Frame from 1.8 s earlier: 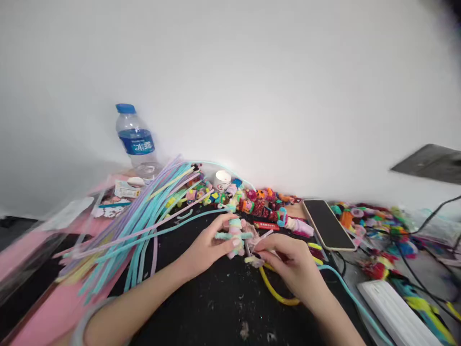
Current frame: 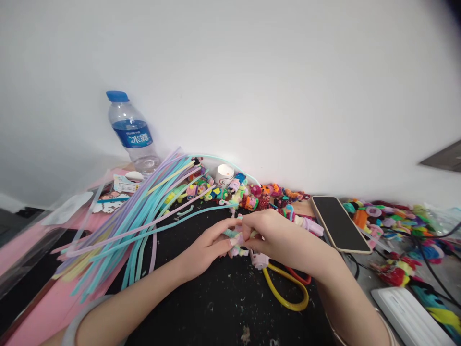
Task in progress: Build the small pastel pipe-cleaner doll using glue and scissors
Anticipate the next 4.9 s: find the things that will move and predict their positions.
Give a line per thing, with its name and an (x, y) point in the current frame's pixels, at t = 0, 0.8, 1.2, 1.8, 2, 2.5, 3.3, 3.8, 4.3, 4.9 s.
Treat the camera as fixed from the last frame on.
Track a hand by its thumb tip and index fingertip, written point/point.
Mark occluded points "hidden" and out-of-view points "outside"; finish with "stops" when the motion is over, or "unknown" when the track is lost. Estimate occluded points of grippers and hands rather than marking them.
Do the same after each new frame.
pastel pipe-cleaner doll: (236, 240) (236, 239) (236, 236) (235, 229) (234, 227) (235, 225) (236, 232) (235, 235) (235, 235) (233, 228)
left hand: (238, 241)/(246, 225) (241, 251)/(246, 224) (240, 249)/(243, 221) (237, 242)/(238, 215) (235, 240)/(235, 212) (233, 234)/(236, 209) (238, 244)/(241, 213) (239, 250)/(239, 219) (239, 249)/(238, 220) (236, 241)/(232, 217)
right hand: (246, 240)/(243, 242) (241, 236)/(244, 237) (244, 232)/(248, 230) (252, 226)/(266, 236) (253, 224)/(266, 234) (254, 220)/(265, 230) (248, 227)/(258, 239) (248, 228)/(248, 241) (245, 230)/(250, 242) (247, 225)/(255, 238)

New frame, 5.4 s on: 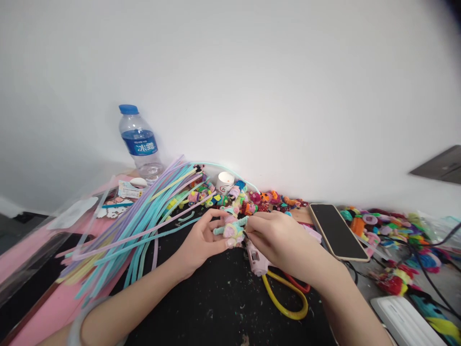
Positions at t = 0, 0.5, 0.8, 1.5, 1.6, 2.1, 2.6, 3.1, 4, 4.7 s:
pastel pipe-cleaner doll: (232, 230) (230, 226) (230, 225) (228, 224) (228, 224) (229, 225) (229, 228) (231, 230) (228, 217) (224, 215)
left hand: (235, 242)/(229, 219) (234, 236)/(228, 214) (228, 233)/(227, 212) (221, 230)/(225, 207) (221, 230)/(225, 207) (220, 232)/(225, 208) (220, 234)/(227, 209) (222, 239)/(228, 212) (227, 224)/(221, 207) (225, 226)/(208, 220)
right hand: (252, 232)/(259, 244) (260, 230)/(257, 243) (260, 228)/(260, 240) (255, 230)/(263, 245) (255, 231)/(264, 248) (251, 236)/(255, 251) (247, 239)/(248, 250) (245, 245)/(248, 257) (245, 231)/(240, 235) (236, 230)/(233, 239)

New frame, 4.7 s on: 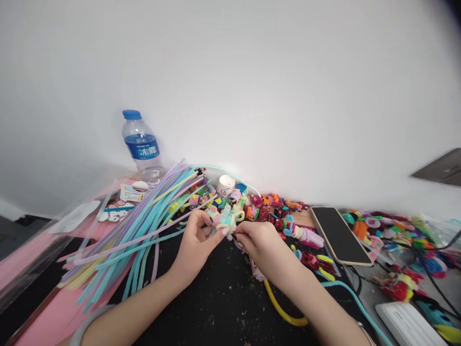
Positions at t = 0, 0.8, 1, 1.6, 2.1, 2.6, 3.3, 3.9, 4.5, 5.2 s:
pastel pipe-cleaner doll: (225, 218) (216, 221) (216, 222) (218, 222) (219, 222) (220, 224) (222, 222) (227, 225) (226, 229) (233, 232)
left hand: (226, 229)/(209, 224) (222, 225)/(199, 225) (223, 225)/(200, 224) (224, 225)/(201, 225) (225, 226)/(203, 224) (226, 227)/(205, 225) (228, 229)/(204, 226) (231, 236)/(215, 223) (223, 231)/(219, 212) (228, 237)/(234, 225)
right hand: (238, 233)/(234, 242) (231, 235)/(229, 238) (231, 236)/(230, 240) (233, 235)/(235, 243) (237, 237)/(233, 233) (236, 234)/(235, 237) (238, 234)/(238, 242) (251, 227)/(249, 231) (250, 233)/(247, 242) (252, 228)/(245, 234)

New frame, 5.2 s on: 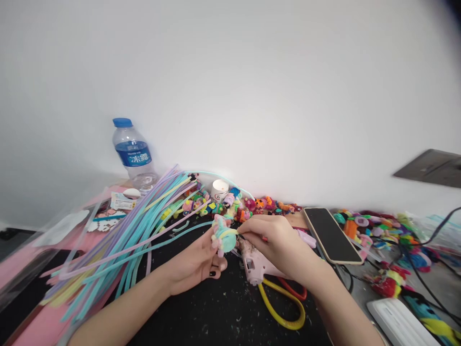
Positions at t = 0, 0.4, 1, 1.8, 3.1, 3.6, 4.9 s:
pastel pipe-cleaner doll: (225, 236) (225, 236) (223, 237) (225, 241) (215, 225) (218, 230) (221, 236)
pink hot glue gun: (258, 265) (258, 265) (258, 265) (258, 265) (259, 260) (277, 249) (274, 252)
left hand: (221, 241)/(228, 230) (220, 242)/(226, 225) (224, 241)/(227, 225) (223, 244)/(224, 226) (220, 233)/(210, 213) (220, 238)/(216, 219) (224, 243)/(220, 224)
right hand: (244, 232)/(238, 238) (245, 229)/(239, 235) (240, 234)/(236, 241) (243, 235)/(251, 247) (281, 271)/(260, 247) (269, 260)/(266, 254) (264, 260)/(260, 253)

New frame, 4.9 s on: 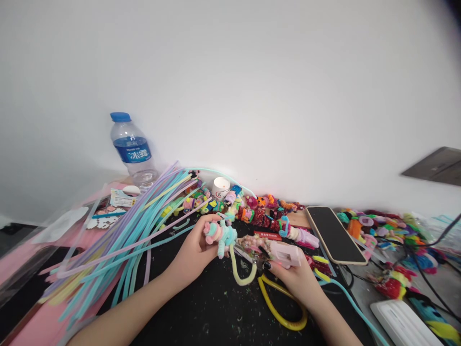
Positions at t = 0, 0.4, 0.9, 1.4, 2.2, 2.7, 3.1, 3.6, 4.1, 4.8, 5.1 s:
pastel pipe-cleaner doll: (223, 235) (223, 236) (223, 237) (217, 227) (226, 242) (228, 247) (232, 255) (234, 262) (236, 265) (236, 274) (236, 274)
pink hot glue gun: (277, 252) (277, 252) (277, 250) (263, 253) (259, 252) stops
left hand: (225, 243)/(221, 223) (227, 244)/(222, 223) (227, 247)/(224, 225) (221, 236)/(213, 215) (225, 252)/(225, 229) (228, 256)/(227, 235) (231, 268)/(231, 246) (235, 277)/(236, 252) (240, 282)/(239, 249) (239, 296)/(244, 257) (238, 293)/(242, 254)
right hand: (266, 260)/(262, 252) (267, 259)/(261, 247) (267, 257)/(262, 247) (263, 263)/(262, 241) (253, 278)/(247, 276) (263, 278)/(261, 288) (264, 264)/(279, 285) (263, 262)/(275, 282) (262, 264)/(276, 284) (259, 270)/(275, 292) (258, 269)/(274, 291)

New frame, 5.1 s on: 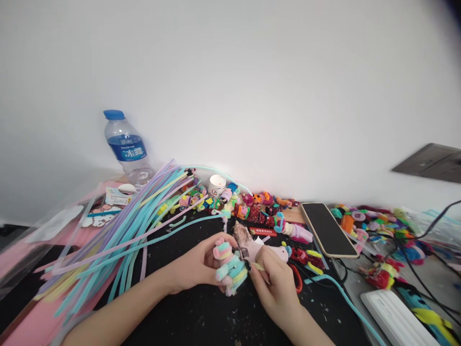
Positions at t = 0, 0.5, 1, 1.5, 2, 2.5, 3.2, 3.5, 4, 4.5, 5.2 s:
pastel pipe-cleaner doll: (230, 268) (232, 266) (232, 265) (230, 265) (230, 256) (232, 250) (231, 249) (232, 249) (233, 246) stops
left hand: (232, 286)/(237, 249) (234, 277)/(235, 249) (234, 281)/(233, 252) (233, 284)/(230, 253) (231, 257)/(238, 237) (231, 248)/(238, 238) (223, 240)/(225, 228) (225, 242)/(229, 241) (232, 257)/(228, 247) (231, 256)/(229, 252) (231, 256)/(229, 252)
right hand: (252, 263)/(267, 283) (255, 261)/(264, 279) (254, 262)/(260, 278) (254, 260)/(255, 273) (255, 258)/(252, 267) (254, 257)/(249, 265) (251, 262)/(243, 262) stops

